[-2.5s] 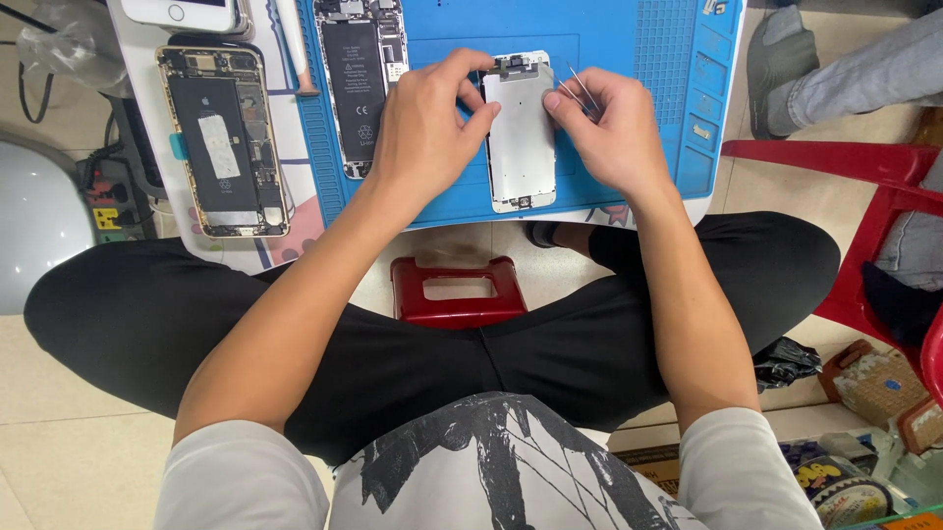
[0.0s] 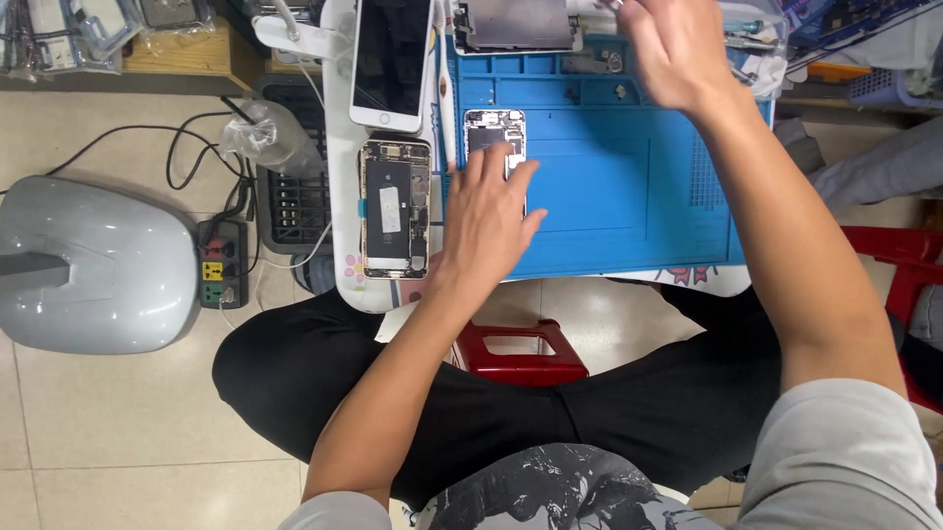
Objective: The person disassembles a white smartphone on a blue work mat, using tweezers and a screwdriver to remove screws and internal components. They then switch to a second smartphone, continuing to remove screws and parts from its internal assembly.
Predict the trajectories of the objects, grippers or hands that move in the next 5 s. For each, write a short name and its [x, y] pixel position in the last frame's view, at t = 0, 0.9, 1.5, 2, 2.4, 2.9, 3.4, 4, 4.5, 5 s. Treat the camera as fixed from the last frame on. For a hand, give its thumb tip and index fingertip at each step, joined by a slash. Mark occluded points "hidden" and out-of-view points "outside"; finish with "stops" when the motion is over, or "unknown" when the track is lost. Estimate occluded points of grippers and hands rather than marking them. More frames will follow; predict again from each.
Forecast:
opened white phone body with black battery: [495, 169] [505, 172] [504, 172] [506, 194] [511, 199] [569, 202] [579, 209] stops
silver precision screwdriver: hidden [726, 61] [720, 60] [728, 63] [805, 85] [696, 143] [675, 133] [671, 131] [676, 139] [669, 139]
left hand: [542, 212]/[530, 160] [516, 252]/[545, 123] [521, 249]/[548, 130] [518, 269]/[554, 148] [511, 274]/[552, 179] [570, 270]/[608, 188] [600, 245]/[607, 169] [483, 199]/[482, 193] [480, 185]/[477, 185] [544, 121]/[534, 127]

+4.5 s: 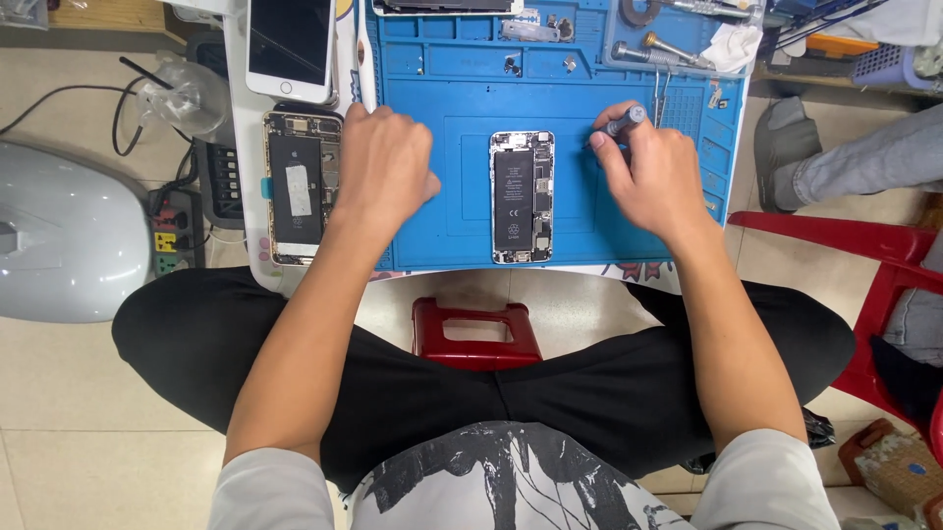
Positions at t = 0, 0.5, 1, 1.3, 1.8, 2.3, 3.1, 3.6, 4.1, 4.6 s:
silver precision screwdriver: [622, 124] [615, 123] [614, 115] [616, 118] [637, 130] [595, 115] [588, 123] [588, 117] [590, 123] [577, 128]
left hand: [413, 166]/[408, 166] [481, 96]/[470, 103] [509, 62]/[514, 60] [501, 59]/[510, 56] [542, 213]/[546, 152] [547, 215]/[539, 143] [557, 217]/[540, 141] [554, 225]/[539, 141] stops
right hand: [601, 136]/[600, 131] [600, 141]/[603, 137] [599, 140]/[601, 138] [600, 140]/[602, 138] [609, 140]/[612, 139] [572, 125]/[573, 117] [562, 131]/[575, 122] [556, 123]/[577, 119] [559, 124]/[589, 99] [571, 122]/[569, 114]

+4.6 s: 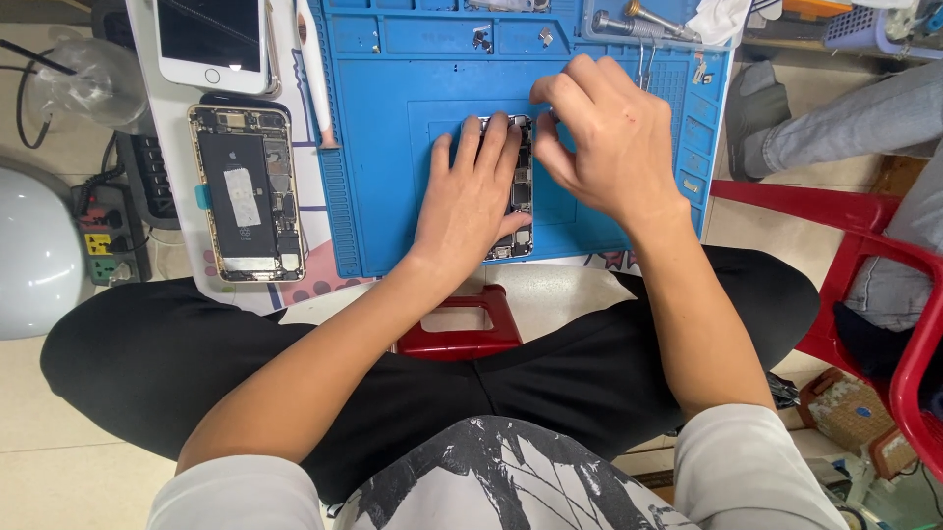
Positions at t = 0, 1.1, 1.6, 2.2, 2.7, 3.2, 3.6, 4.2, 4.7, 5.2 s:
right hand: [550, 109]/[548, 100] [549, 108]/[551, 105] [543, 92]/[538, 81] [553, 95]/[562, 86] [564, 112]/[558, 95] [554, 113]/[560, 91] [551, 113]/[555, 88] [546, 112]/[544, 89] [545, 111]/[545, 91] [514, 110]/[538, 102]

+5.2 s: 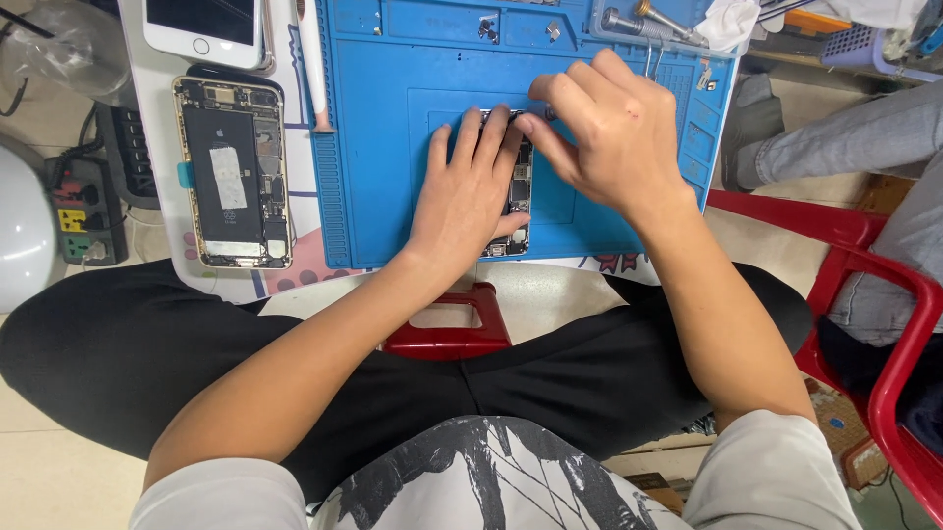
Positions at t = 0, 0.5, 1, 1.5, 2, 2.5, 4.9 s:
silver precision screwdriver: [547, 112] [545, 113] [543, 114] [542, 113] [542, 115] [551, 110] [739, 9]
right hand: [521, 106]/[546, 99] [539, 103]/[541, 100] [566, 109]/[546, 88] [563, 101]/[545, 83] [564, 103]/[548, 88] [543, 101]/[546, 82] outside

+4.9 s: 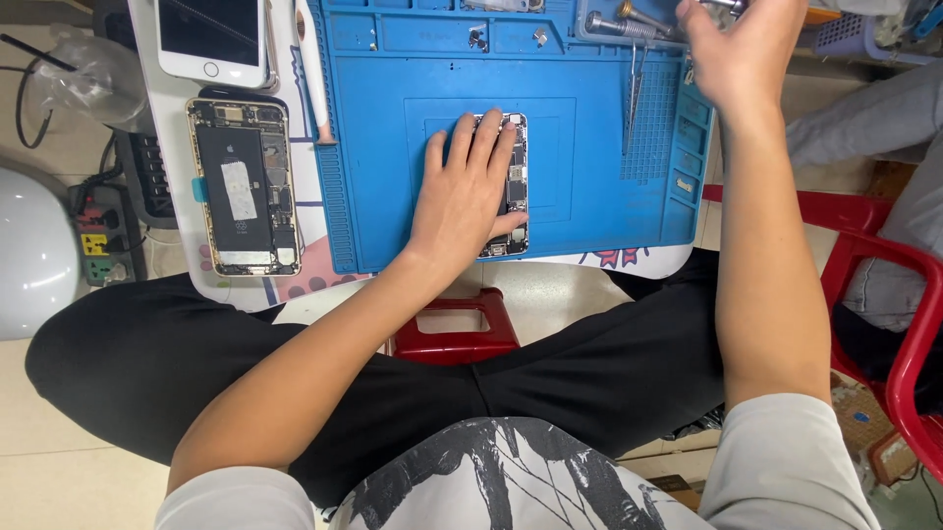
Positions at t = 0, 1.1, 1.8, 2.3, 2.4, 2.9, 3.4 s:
metal tweezers: [634, 100] [606, 149] [668, 99] [608, 86] [606, 85] [604, 90] [601, 93]
silver precision screwdriver: [716, 4] [677, 20] stops
right hand: outside [622, 127]/[608, 112] [614, 97]/[611, 103] [570, 101]/[559, 109] stops

